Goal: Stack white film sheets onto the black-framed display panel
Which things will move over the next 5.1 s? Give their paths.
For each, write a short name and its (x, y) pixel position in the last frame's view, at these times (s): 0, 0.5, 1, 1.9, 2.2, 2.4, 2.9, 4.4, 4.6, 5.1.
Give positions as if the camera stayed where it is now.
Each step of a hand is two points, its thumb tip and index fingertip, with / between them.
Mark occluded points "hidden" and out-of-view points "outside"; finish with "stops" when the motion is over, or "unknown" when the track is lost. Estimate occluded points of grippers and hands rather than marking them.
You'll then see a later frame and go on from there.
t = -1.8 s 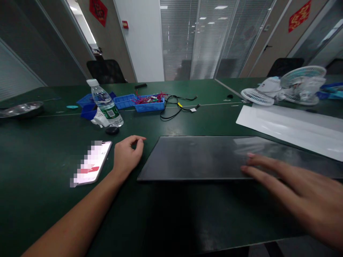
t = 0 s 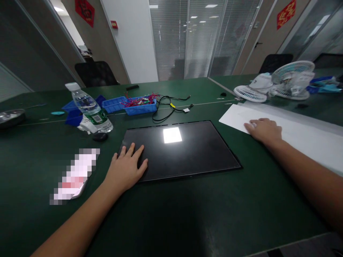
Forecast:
translucent frosted film sheet: (297, 133) (299, 136) (279, 139) (216, 144) (209, 144) (198, 145) (188, 145) (173, 147) stops
left hand: (146, 159)/(142, 146) (145, 160)/(140, 146) (144, 158)/(140, 145) (144, 156)/(138, 143) (144, 155)/(138, 144) (144, 155)/(138, 144) (141, 157)/(141, 148) (134, 154)/(132, 147) stops
right hand: (246, 123)/(252, 122) (244, 125)/(253, 119) (230, 131)/(230, 127) (237, 134)/(232, 132) (232, 135)/(228, 135) (226, 140)/(221, 137) (224, 141)/(217, 137) (248, 126)/(260, 118) (249, 126)/(261, 125) (246, 127)/(253, 125)

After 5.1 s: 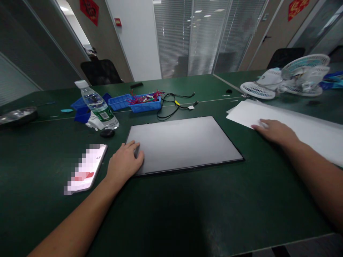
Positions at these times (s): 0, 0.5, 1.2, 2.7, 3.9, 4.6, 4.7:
matte grey-white film sheet: (297, 127) (282, 125) (224, 137) (187, 143) (179, 143) stops
glossy white film sheet: (289, 128) (289, 128) (289, 128) (289, 128) (287, 128) (265, 123) (239, 124)
right hand: (253, 125)/(260, 122) (248, 122)/(249, 121) (227, 149)/(222, 145) (227, 135)/(220, 134) (250, 124)/(259, 121) (236, 126)/(238, 116) (228, 138)/(224, 124)

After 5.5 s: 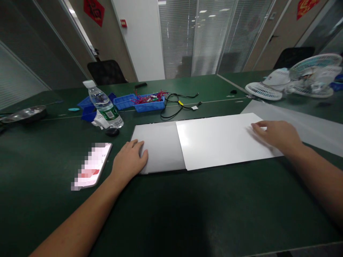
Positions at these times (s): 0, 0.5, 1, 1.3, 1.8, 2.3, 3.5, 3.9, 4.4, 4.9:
glossy white film sheet: (226, 139) (207, 143) (193, 142) (189, 142) (183, 143) (182, 143) (182, 143) (182, 143) (182, 143) hidden
translucent frosted film sheet: (300, 124) (300, 124) (300, 124) (300, 124) (300, 124) (300, 127) (240, 130) (234, 136) (212, 139) (193, 142)
left hand: (145, 150)/(142, 143) (146, 148)/(142, 143) (149, 150)/(142, 141) (140, 150)/(142, 141) (137, 151)/(141, 142) (143, 148)/(143, 142) (143, 149)/(143, 142) (143, 149)/(143, 142) (144, 147)/(143, 142) (147, 150)/(142, 142)
right hand: (251, 125)/(256, 127) (237, 132)/(236, 129) (237, 141)/(225, 131) (237, 136)/(227, 133) (234, 139)/(225, 136) (256, 124)/(269, 118) (233, 144)/(231, 146) (249, 123)/(250, 120) (239, 128)/(240, 127) (234, 136)/(225, 131)

